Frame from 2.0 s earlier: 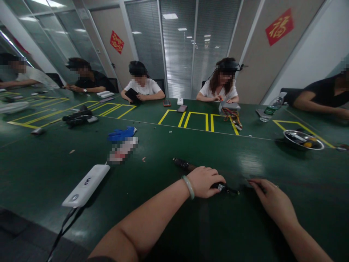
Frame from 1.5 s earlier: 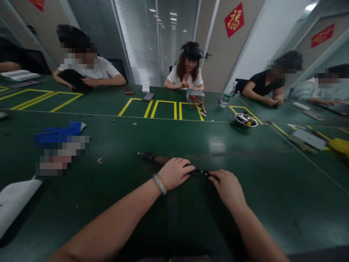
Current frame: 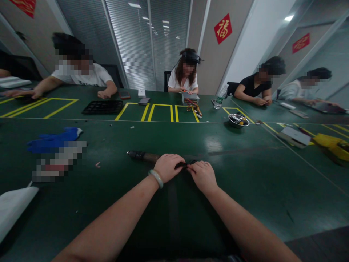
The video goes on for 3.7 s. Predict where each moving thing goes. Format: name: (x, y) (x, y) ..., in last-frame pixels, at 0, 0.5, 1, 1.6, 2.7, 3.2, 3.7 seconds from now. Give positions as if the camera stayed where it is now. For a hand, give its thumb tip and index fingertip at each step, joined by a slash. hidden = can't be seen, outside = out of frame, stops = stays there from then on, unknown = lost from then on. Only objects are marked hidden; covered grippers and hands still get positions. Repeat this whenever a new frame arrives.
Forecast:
right hand: (190, 168)/(189, 169) (190, 169)/(190, 169) (198, 172)/(198, 172) (192, 170)/(192, 171) (192, 169)/(192, 172) (190, 168)/(190, 170) (189, 166)/(188, 167)

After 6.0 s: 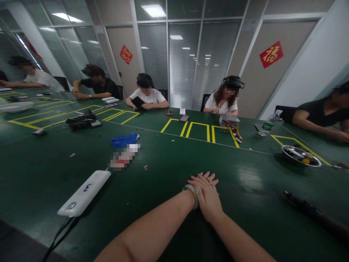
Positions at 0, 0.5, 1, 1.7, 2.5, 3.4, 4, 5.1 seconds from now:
black corded electric screwdriver: (316, 213) (316, 213) (343, 230) (265, 194) (207, 180) (205, 180) (203, 178) (202, 179)
left hand: (209, 188)/(213, 171) (220, 197)/(220, 180) (220, 196)/(221, 181) (228, 196)/(230, 177) (226, 197)/(231, 188) (223, 199)/(226, 198) (225, 199)/(226, 196) (223, 198)/(226, 194)
right hand: (195, 189)/(188, 183) (224, 189)/(223, 174) outside (280, 211)/(283, 201) (262, 226)/(262, 226) (241, 196)/(239, 196) (235, 202)/(233, 200) (229, 198)/(228, 198)

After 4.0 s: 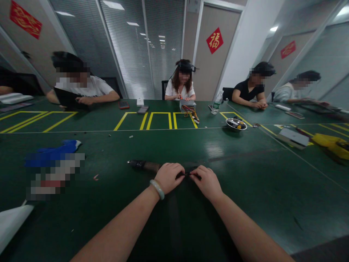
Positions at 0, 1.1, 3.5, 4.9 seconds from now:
black corded electric screwdriver: (155, 167) (155, 169) (245, 162) (217, 162)
left hand: (184, 176)/(184, 174) (183, 177)/(185, 172) (176, 180)/(180, 166) (184, 179)/(183, 161)
right hand: (193, 176)/(191, 175) (189, 174)/(189, 174) (165, 183)/(163, 169) (233, 169)/(234, 164)

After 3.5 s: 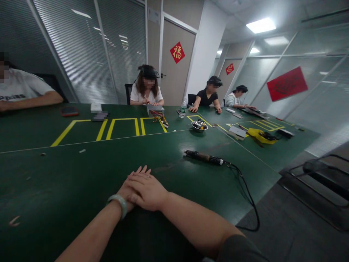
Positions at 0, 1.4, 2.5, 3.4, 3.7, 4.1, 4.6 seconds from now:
black corded electric screwdriver: (204, 157) (185, 161) (111, 186) (112, 186) (111, 187) stops
left hand: (146, 190)/(150, 174) (153, 186)/(151, 168) (149, 184)/(152, 179) stops
right hand: (131, 197)/(127, 182) (198, 165)/(199, 161) (175, 174)/(176, 175) (162, 182)/(162, 183) (161, 183)/(162, 184) (160, 183)/(160, 183) (159, 181)/(159, 181)

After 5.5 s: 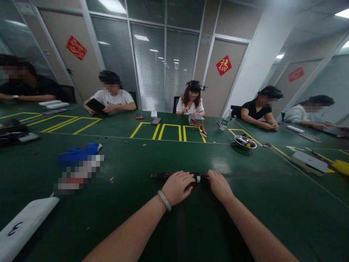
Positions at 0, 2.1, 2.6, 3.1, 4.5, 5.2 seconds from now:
black corded electric screwdriver: (177, 178) (259, 177) (259, 177) (256, 179) (158, 172) (157, 172)
right hand: (210, 178)/(207, 179) (177, 197)/(171, 186) (194, 193)/(191, 178) (276, 196)/(287, 187) (186, 194)/(185, 180) (210, 180)/(207, 179)

